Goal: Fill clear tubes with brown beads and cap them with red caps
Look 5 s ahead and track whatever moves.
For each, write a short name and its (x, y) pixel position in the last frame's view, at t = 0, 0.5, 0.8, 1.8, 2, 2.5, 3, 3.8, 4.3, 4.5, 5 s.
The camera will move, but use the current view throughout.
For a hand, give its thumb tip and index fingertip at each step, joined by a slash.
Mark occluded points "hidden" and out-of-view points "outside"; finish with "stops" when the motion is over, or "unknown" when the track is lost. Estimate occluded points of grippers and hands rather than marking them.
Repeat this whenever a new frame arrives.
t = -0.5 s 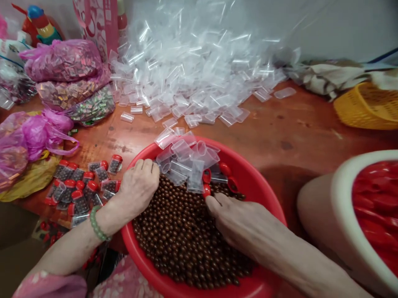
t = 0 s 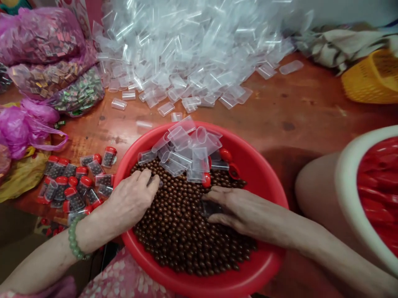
clear plastic tube: (211, 208) (201, 206) (194, 206) (199, 200) (193, 208) (184, 220) (182, 211) (204, 229) (210, 244) (214, 244) (199, 224)
red cap: (206, 180) (206, 180) (206, 180) (206, 180) (206, 180) (206, 180) (206, 180) (221, 204) (230, 210) (232, 205) (219, 224)
left hand: (146, 188)/(155, 179) (156, 205)/(168, 202) (151, 218)/(169, 215) (165, 217)/(179, 199) (199, 223)/(205, 190) (197, 238)/(198, 231) (194, 229)/(195, 223) (204, 233)/(214, 233) (219, 258)/(225, 253) (224, 260)/(228, 259) (214, 240)/(206, 232)
right hand: (211, 212)/(207, 209) (190, 216)/(183, 209) (197, 214)/(186, 202) (205, 208)/(191, 190) (201, 216)/(186, 202) (200, 231)/(188, 229) (209, 228)/(213, 230) (231, 221)/(220, 214) (239, 220)/(230, 203) (228, 211)/(228, 192) (227, 229)/(217, 216)

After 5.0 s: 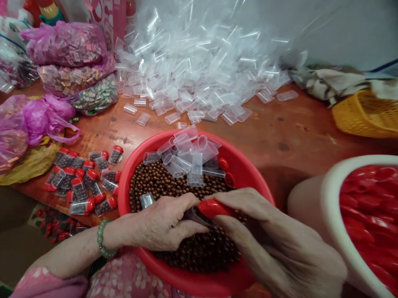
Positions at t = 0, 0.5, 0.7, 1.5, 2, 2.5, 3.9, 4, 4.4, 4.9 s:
clear plastic tube: (196, 217) (195, 211) (196, 208) (189, 206) (189, 239) hidden hidden hidden hidden hidden
red cap: (215, 209) (208, 205) (209, 204) (194, 199) (195, 223) hidden hidden hidden hidden hidden
clear plastic tube: (147, 201) (147, 201) (147, 201) (147, 201) (147, 201) (147, 201) (167, 214) (169, 215) (169, 212) (165, 204)
left hand: (209, 229)/(202, 223) (204, 222)/(194, 217) (203, 220)/(193, 215) (200, 218)/(200, 213) (195, 203)/(211, 238) unknown
right hand: (221, 217)/(214, 200) (213, 214)/(211, 203) (212, 212)/(212, 201) (180, 214)/(189, 187) (178, 233)/(186, 205) unknown

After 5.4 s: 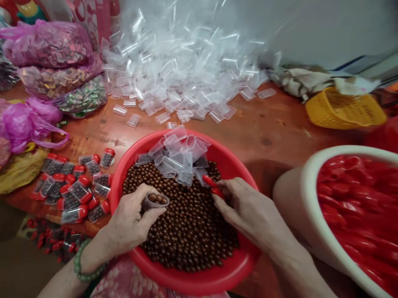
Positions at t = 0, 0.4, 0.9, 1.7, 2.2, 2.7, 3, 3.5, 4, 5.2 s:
clear plastic tube: (155, 201) (160, 213) (158, 208) (155, 210) (153, 204) (151, 200) (149, 200) (150, 203) (154, 209) (143, 216)
red cap: (211, 184) (202, 204) (198, 196) (169, 204) (173, 198) (178, 192) (180, 188) (177, 184) (168, 199) (152, 202)
left hand: (163, 207)/(163, 205) (172, 221)/(174, 217) (166, 219)/(170, 214) (167, 219)/(167, 218) (168, 214)/(167, 213) (167, 218)/(165, 202) (148, 223)/(161, 194) (145, 210)/(162, 201) (163, 220)/(170, 215) (126, 186)/(151, 223)
right hand: (214, 193)/(214, 190) (200, 212)/(203, 206) (204, 206)/(209, 202) (186, 218)/(174, 215) unknown

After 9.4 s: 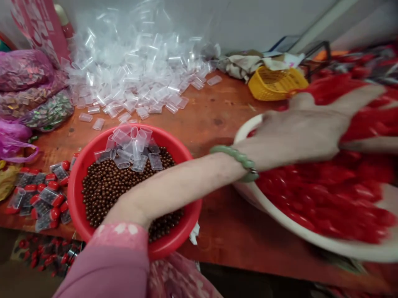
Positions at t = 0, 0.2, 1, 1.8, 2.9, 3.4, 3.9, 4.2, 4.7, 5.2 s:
bunch of red caps: hidden (276, 136) (163, 181) (152, 189) (148, 164) (137, 168) stops
clear plastic tube: hidden hidden hidden hidden hidden hidden (116, 162) (106, 184) (103, 188) (101, 192)

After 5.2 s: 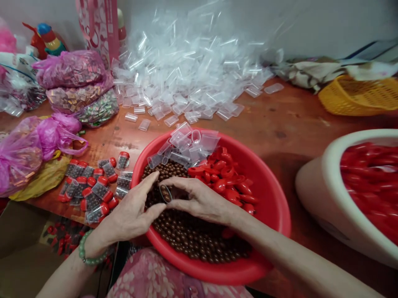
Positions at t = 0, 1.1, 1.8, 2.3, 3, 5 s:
clear plastic tube: (165, 193) (170, 192) (178, 198) (175, 190) (178, 194) (146, 209)
red cap: hidden (189, 185) (193, 201) (193, 192) (193, 189) (151, 199)
left hand: (160, 202)/(161, 171) (181, 199)/(181, 191) (199, 211)/(187, 202) (192, 192)/(185, 196) (190, 199)/(183, 204) (135, 184)/(146, 210)
right hand: (167, 203)/(157, 190) (200, 196)/(197, 194) (195, 199)/(200, 179) (195, 197)/(191, 189) (200, 193)/(189, 184) (171, 211)/(165, 184)

